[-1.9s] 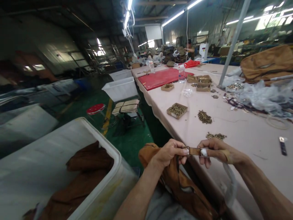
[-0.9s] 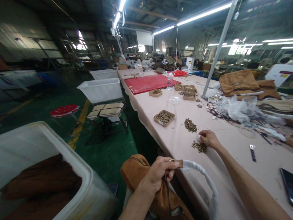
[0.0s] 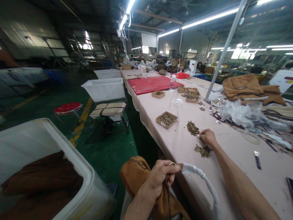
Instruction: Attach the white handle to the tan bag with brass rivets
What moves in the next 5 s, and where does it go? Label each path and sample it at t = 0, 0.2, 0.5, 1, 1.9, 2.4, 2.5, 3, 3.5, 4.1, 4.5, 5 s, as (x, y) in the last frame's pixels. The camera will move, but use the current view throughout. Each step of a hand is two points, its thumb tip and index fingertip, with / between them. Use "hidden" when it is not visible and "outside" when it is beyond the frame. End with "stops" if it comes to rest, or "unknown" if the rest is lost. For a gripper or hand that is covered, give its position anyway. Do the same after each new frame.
tan bag: (151, 193) (149, 189) (136, 178) (134, 178) (134, 174) (134, 176) (133, 176) (166, 210) (164, 212) (158, 196) (150, 191) (146, 186)
white-wrapped bag handle: (208, 182) (207, 179) (202, 176) (203, 177) (201, 174) (180, 168) (180, 170) (214, 200) (215, 211) (213, 199) (212, 197) (210, 197)
left hand: (179, 168)/(176, 173) (178, 167)/(175, 173) (177, 167)/(174, 172) (176, 168)/(174, 173) (178, 167)/(175, 174) (175, 168)/(173, 175) (174, 171)/(173, 177) (178, 176)/(181, 175) (179, 175)/(180, 173) (179, 175)/(179, 171) (179, 176)/(180, 172) (178, 177)/(180, 173)

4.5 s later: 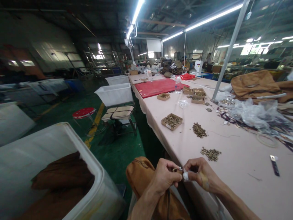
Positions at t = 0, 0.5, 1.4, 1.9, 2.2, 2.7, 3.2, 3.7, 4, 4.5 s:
tan bag: (153, 191) (150, 186) (150, 186) (153, 189) (159, 194) (157, 193) (153, 187) stops
white-wrapped bag handle: (217, 202) (215, 202) (218, 199) (220, 195) (219, 196) (213, 187) (213, 182) stops
brass rivet post: (182, 170) (182, 171) hidden hidden (188, 178) hidden hidden hidden hidden hidden
left hand: (182, 178)/(183, 174) (181, 179)/(183, 176) (185, 175)/(184, 176) (190, 179)/(189, 179) (188, 184)/(188, 179) (187, 180)/(182, 178) (189, 178)/(184, 177) stops
right hand: (185, 176)/(185, 176) (186, 178)/(187, 174) (195, 178)/(193, 174) (203, 186)/(199, 175) (209, 199)/(201, 182) (211, 159)/(209, 158) (224, 155)/(224, 157) (221, 154)/(218, 155) (220, 154)/(219, 154) (222, 153)/(222, 156)

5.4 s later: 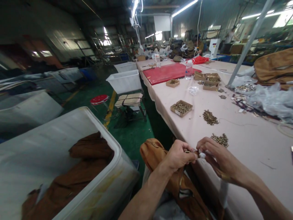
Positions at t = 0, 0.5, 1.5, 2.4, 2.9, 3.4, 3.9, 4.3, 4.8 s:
tan bag: (176, 180) (170, 175) (155, 160) (170, 178) (176, 184) (180, 184) (178, 184) (178, 183) (169, 168)
white-wrapped bag handle: (224, 186) (222, 187) (225, 180) (225, 187) (226, 181) (220, 171) (217, 172) (200, 157) (167, 128)
brass rivet cap: (197, 150) (192, 153) hidden hidden (197, 157) (194, 148) hidden hidden hidden
left hand: (197, 159)/(197, 157) (194, 162)/(192, 158) (193, 166)/(194, 156) (196, 166)/(195, 156) (199, 165)/(195, 154) (190, 151)/(194, 149) (184, 147)/(189, 146) (172, 128)/(174, 123) (126, 122)/(117, 119)
right hand: (207, 157)/(203, 157) (200, 158)/(198, 159) (198, 163)/(199, 160) (197, 165)/(199, 162) (203, 159)/(200, 158) (206, 162)/(200, 155) (207, 162)/(200, 158) (207, 176)/(201, 169) (219, 155)/(208, 145)

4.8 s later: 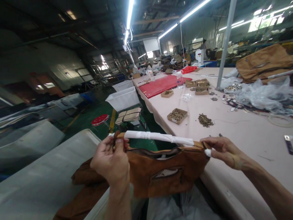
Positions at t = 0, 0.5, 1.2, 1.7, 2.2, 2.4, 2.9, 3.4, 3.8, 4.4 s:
tan bag: (165, 172) (177, 192) (180, 194) (182, 194) (183, 184) (181, 182) (181, 179) (182, 190) (182, 193) (183, 197)
white-wrapped bag handle: (159, 137) (156, 151) (150, 152) (160, 151) (179, 160) (179, 158) (179, 156) (180, 157) (182, 159) (180, 161)
brass rivet post: hidden hidden hidden hidden hidden hidden hidden hidden (190, 153) (185, 158)
left hand: (124, 137)/(117, 135) (186, 161)/(192, 147) (182, 161)/(185, 156) (186, 167)/(188, 166) (182, 161)/(183, 162) (182, 160)/(181, 163) (182, 159)/(181, 161) (183, 161)/(184, 161) stops
right hand: (208, 153)/(200, 147) (201, 164)/(191, 150) (196, 154)/(190, 155) (195, 164)/(190, 161) (202, 134)/(203, 134) (207, 125)/(210, 126) (206, 129)/(210, 129) (207, 130)/(209, 131) (196, 152)/(193, 151) (191, 160)/(187, 161)

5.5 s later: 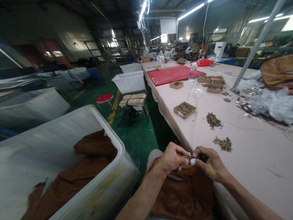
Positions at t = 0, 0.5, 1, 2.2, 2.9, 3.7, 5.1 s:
tan bag: (183, 191) (186, 194) (183, 195) (184, 191) (182, 192) (179, 176) (174, 189)
white-wrapped bag handle: (188, 159) (189, 159) (188, 159) (170, 148) (166, 146) (168, 142) (166, 152)
brass rivet cap: hidden hidden hidden hidden hidden (228, 146) (194, 158)
left hand: (189, 163)/(190, 158) (191, 163)/(190, 158) (191, 163)/(191, 159) (187, 156)/(189, 154) (193, 161)/(193, 160) (192, 156)/(191, 156) (197, 168)/(196, 164)
right hand: (194, 160)/(197, 160) (196, 162)/(196, 160) (197, 162)/(197, 158) (199, 160)/(198, 155) (204, 170)/(203, 166) (232, 148)/(231, 148) (202, 164)/(198, 165)

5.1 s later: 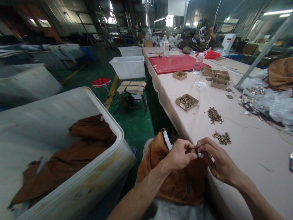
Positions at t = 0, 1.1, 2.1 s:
tan bag: (174, 177) (162, 161) (181, 178)
left hand: (198, 159)/(197, 155) (196, 162)/(196, 151) (197, 157)/(195, 148)
right hand: (205, 156)/(201, 156) (204, 160)/(202, 154) (207, 157)/(203, 147)

